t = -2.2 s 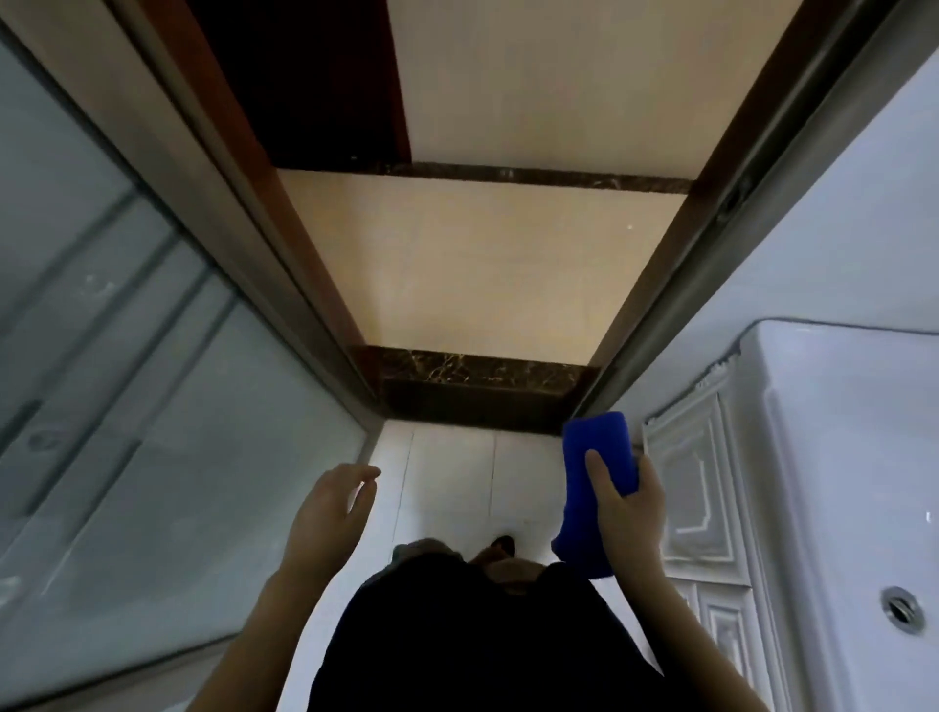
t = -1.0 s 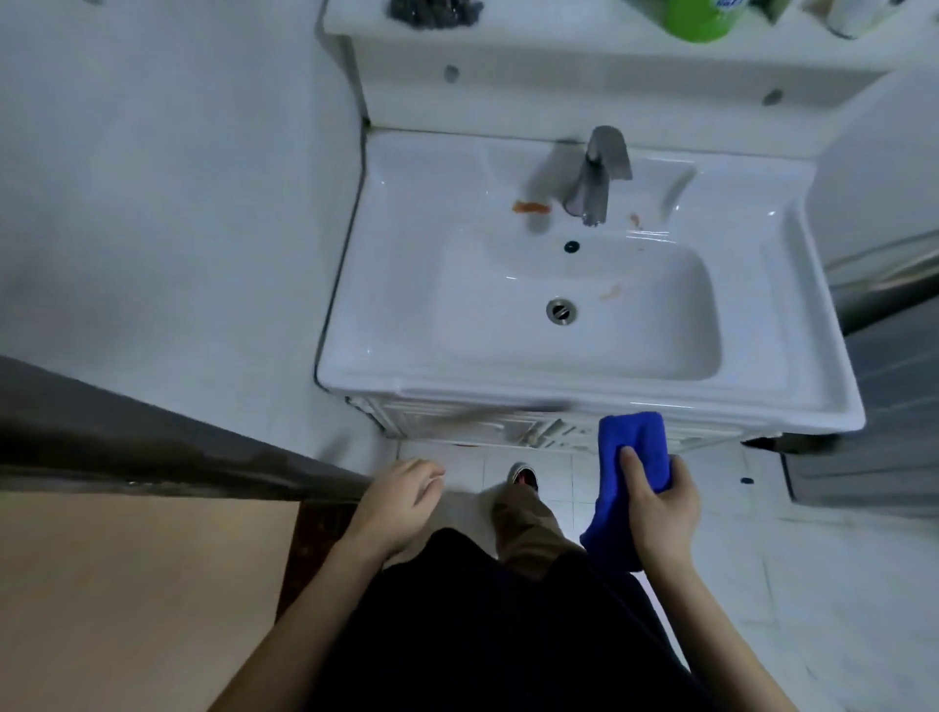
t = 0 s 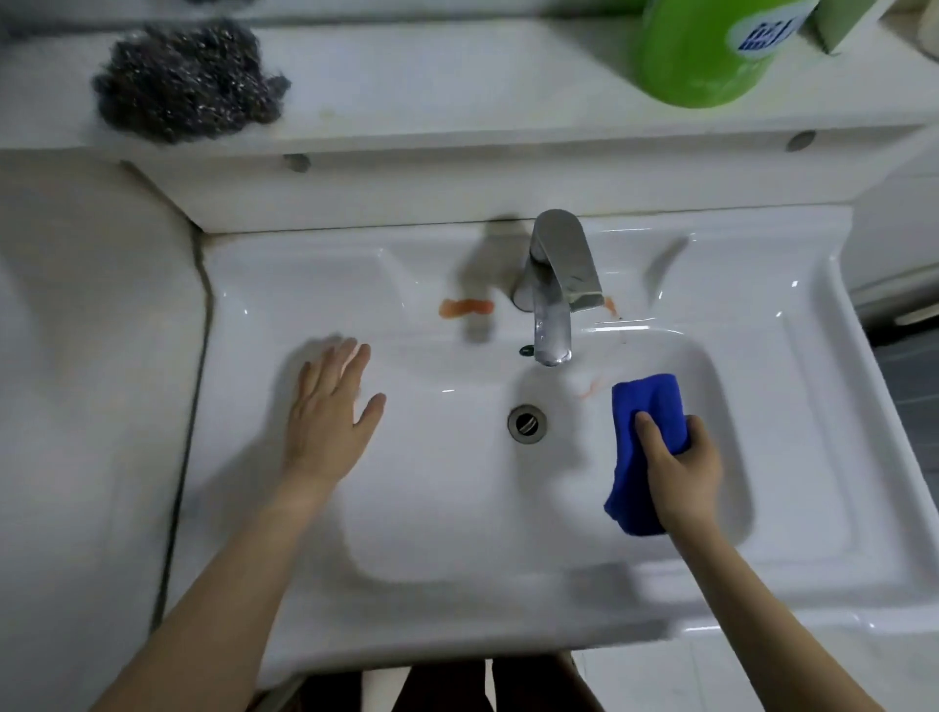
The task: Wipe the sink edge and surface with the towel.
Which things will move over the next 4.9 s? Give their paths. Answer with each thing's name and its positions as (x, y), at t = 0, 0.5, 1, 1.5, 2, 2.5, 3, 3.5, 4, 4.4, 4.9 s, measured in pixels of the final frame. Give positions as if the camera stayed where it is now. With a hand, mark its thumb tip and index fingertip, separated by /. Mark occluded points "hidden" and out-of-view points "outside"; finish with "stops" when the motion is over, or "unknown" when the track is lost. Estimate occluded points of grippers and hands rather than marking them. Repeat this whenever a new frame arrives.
blue towel: (643, 449) (583, 409) (588, 425) (593, 435) (600, 326) (641, 295) (595, 304) (584, 359) (465, 323) (459, 325) (485, 312)
left hand: (377, 395)/(363, 354) (358, 404)/(348, 362) (356, 405)/(347, 362) (361, 407)/(348, 363) (365, 406)/(347, 363) (367, 401)/(351, 360) (369, 407)/(348, 364) (372, 409)/(350, 362) (362, 410)/(349, 363) stops
right hand: (643, 417)/(658, 444) (578, 390)/(590, 398) (584, 403)/(599, 412) (602, 407)/(607, 420) (605, 309)/(617, 320) (644, 287)/(659, 303) (585, 293)/(600, 301) (584, 337)/(593, 354) (469, 305)/(479, 317) (461, 314)/(476, 322) (489, 298)/(506, 311)

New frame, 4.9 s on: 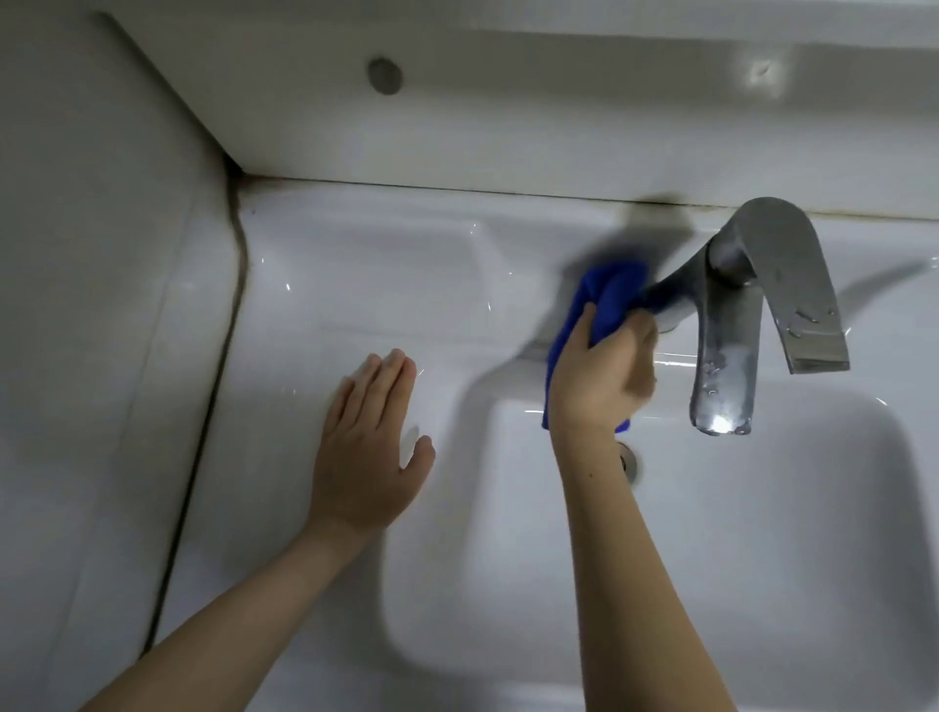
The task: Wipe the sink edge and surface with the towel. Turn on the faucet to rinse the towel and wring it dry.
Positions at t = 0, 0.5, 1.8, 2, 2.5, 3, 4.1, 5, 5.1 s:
blue towel: (594, 326) (502, 314) (682, 654) outside (873, 680) (831, 586) (643, 492) (622, 501) (654, 511)
chrome faucet handle: (794, 283) (794, 283) (794, 283) (794, 283) (794, 280) (800, 261) stops
left hand: (416, 437)/(405, 365) (412, 435)/(405, 365) (437, 432)/(442, 400) (583, 461)/(601, 433) (833, 338)/(838, 362) (845, 288)/(837, 307) (671, 429)/(662, 426) (596, 415)/(620, 446) (617, 435)/(643, 467)
right hand: (605, 309)/(622, 328) (507, 300)/(529, 309) (710, 568)/(669, 567) (816, 638)/outside (903, 588)/(897, 655) (834, 496)/(819, 514) (696, 428)/(682, 435) (613, 433)/(627, 484) (619, 404)/(630, 435)

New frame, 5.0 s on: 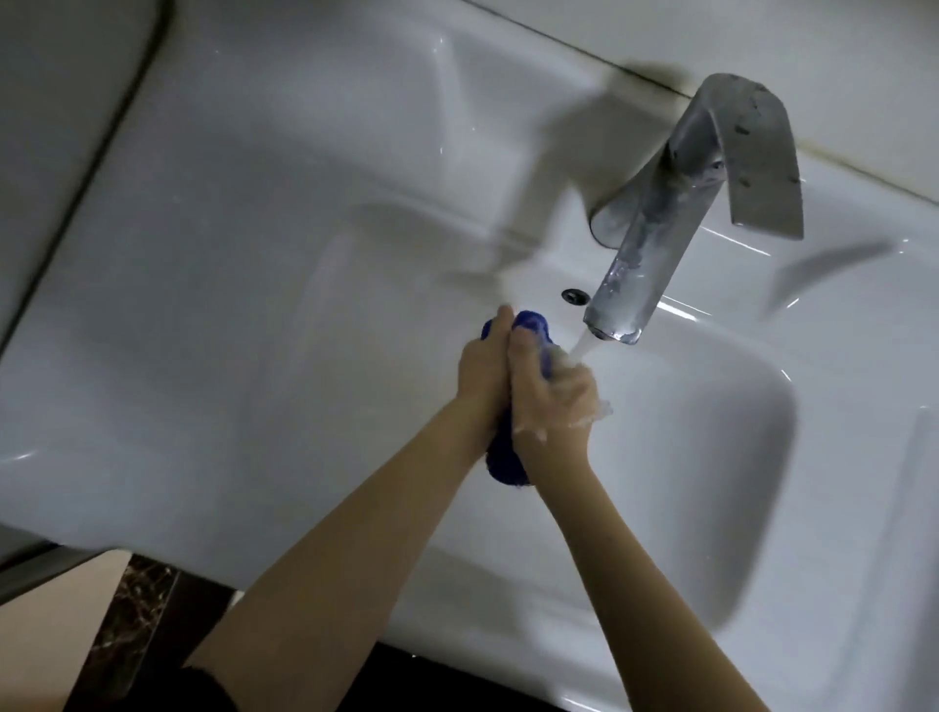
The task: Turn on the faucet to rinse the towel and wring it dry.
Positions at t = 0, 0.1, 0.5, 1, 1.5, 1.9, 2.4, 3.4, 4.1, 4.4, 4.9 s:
blue towel: (512, 399) (539, 417) (554, 413) (507, 423) (547, 409) (509, 382) (507, 400) (526, 394) (543, 421) (532, 423) (510, 412)
left hand: (519, 314)/(531, 350) (529, 336)/(545, 376) (542, 344)/(553, 377) (507, 357)/(522, 369) (540, 357)/(556, 373) (479, 351)/(494, 348) (522, 352)/(525, 366) (519, 316)/(540, 357) (510, 346)/(534, 378) (513, 357)/(533, 373) (516, 323)/(522, 352)
right hand: (523, 329)/(520, 382) (545, 310)/(542, 340) (555, 347)/(547, 368) (505, 362)/(508, 407) (553, 330)/(559, 354) (548, 335)/(536, 352) (507, 353)/(517, 393) (572, 350)/(554, 359) (543, 324)/(548, 363) (531, 325)/(542, 373) (528, 367)/(531, 430)

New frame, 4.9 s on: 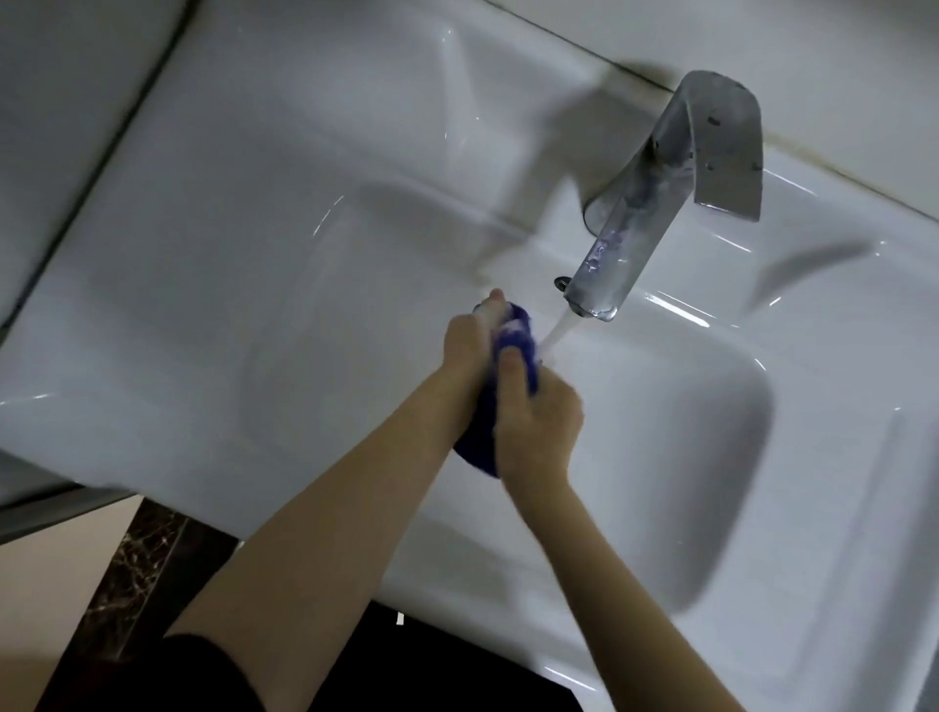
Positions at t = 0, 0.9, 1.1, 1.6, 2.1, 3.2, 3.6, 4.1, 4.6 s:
blue towel: (496, 388) (511, 399) (537, 408) (573, 432) (563, 479) (546, 442) (487, 430) (497, 463) (599, 528)
chrome faucet handle: (725, 144) (725, 144) (725, 144) (724, 164) stops
left hand: (509, 305)/(512, 333) (471, 354)/(448, 336) (561, 258)/(580, 168) (649, 312)/(706, 229) (545, 343)/(609, 388) (615, 383)/(598, 363) (483, 388)/(483, 379) (541, 416)/(522, 422) (517, 487)/(658, 474)
right hand: (514, 344)/(513, 403) (558, 338)/(536, 361) (590, 322)/(569, 365) (645, 354)/(608, 398) (697, 399)/(610, 402) (470, 513)/(484, 479) (482, 455)/(498, 486) (470, 504)/(494, 511) (579, 644)/(558, 609)

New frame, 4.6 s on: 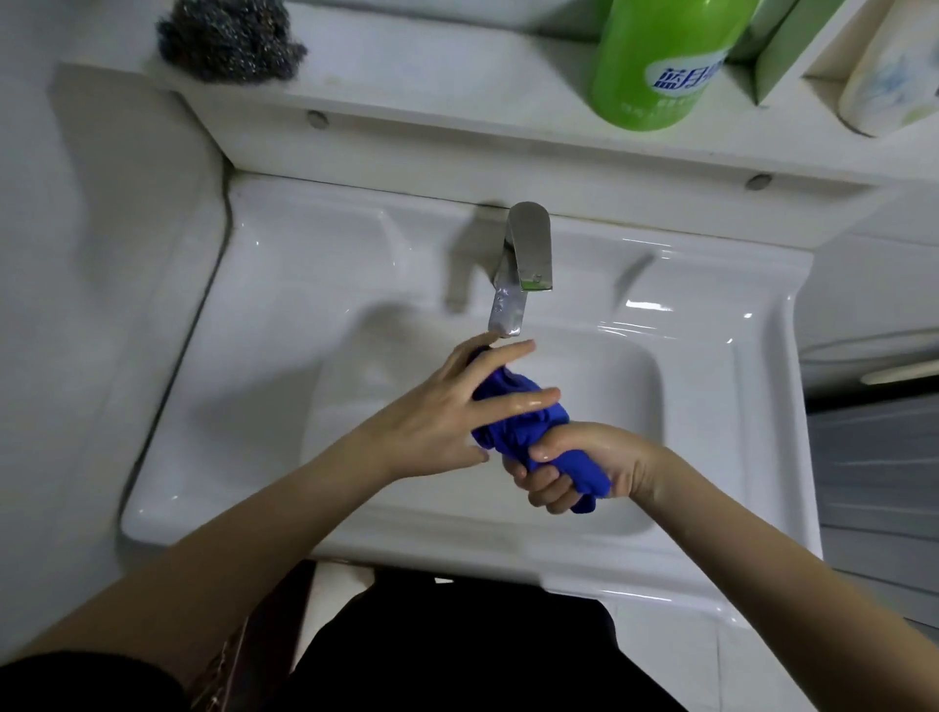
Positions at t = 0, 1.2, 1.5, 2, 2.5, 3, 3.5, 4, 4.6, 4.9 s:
blue towel: (528, 426) (501, 435) (505, 428) (478, 440) (483, 421) (480, 416) (493, 419) (503, 437) (490, 416) (435, 443)
left hand: (489, 434)/(546, 389) (464, 456)/(466, 449) (468, 424)/(495, 388) (477, 419)/(477, 409) (446, 387)/(459, 379) (476, 376)/(496, 376) (450, 351)/(494, 323) (469, 421)/(463, 408) (462, 367)/(473, 374) (475, 355)/(485, 357)
right hand: (525, 467)/(521, 473) (510, 446)/(523, 427) (485, 459)/(493, 445) (502, 427)/(484, 442) (513, 419)/(515, 394) (505, 385)/(514, 385) (517, 372)/(523, 379) (541, 372)/(545, 396) (562, 382)/(574, 390) (442, 428)/(470, 389)

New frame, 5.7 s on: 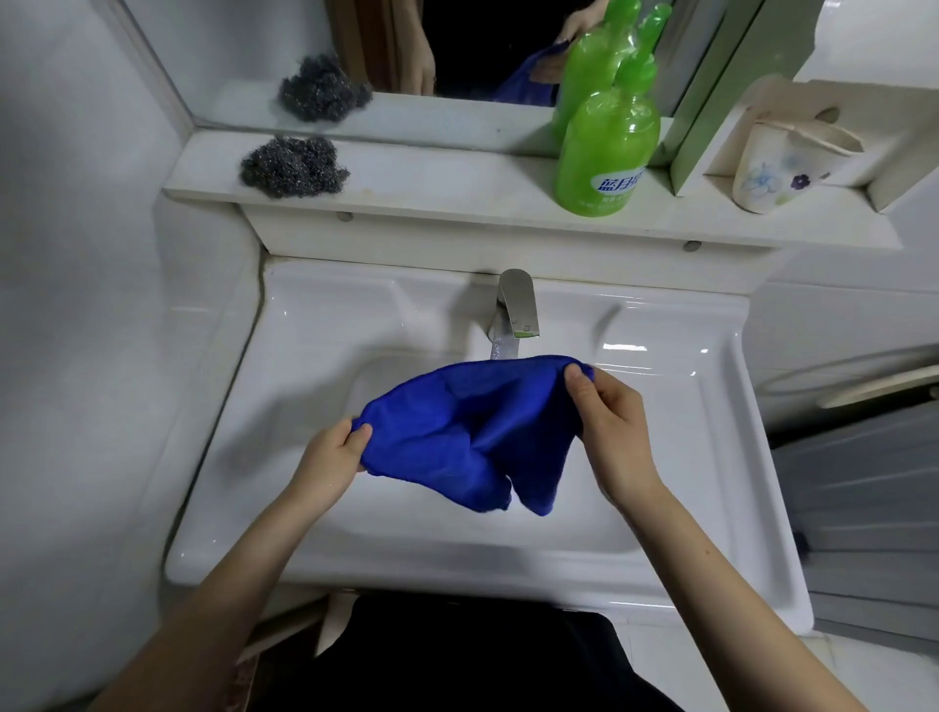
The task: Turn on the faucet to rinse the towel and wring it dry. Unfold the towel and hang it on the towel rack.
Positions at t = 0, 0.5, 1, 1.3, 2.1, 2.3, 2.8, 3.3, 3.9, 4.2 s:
blue towel: (477, 429) (512, 431) (478, 422) (472, 423) (607, 665) outside outside outside outside outside
left hand: (365, 423)/(374, 440) (530, 413)/(515, 403) (482, 341)/(477, 361) (393, 361)/(403, 375) (408, 460)/(426, 458) (449, 555)/(470, 562) outside outside outside (881, 581)/(902, 584)
right hand: (568, 367)/(580, 412) (531, 365)/(516, 392) (522, 453)/(515, 468) (557, 415)/(574, 455) (747, 645)/(698, 662) outside outside outside outside outside

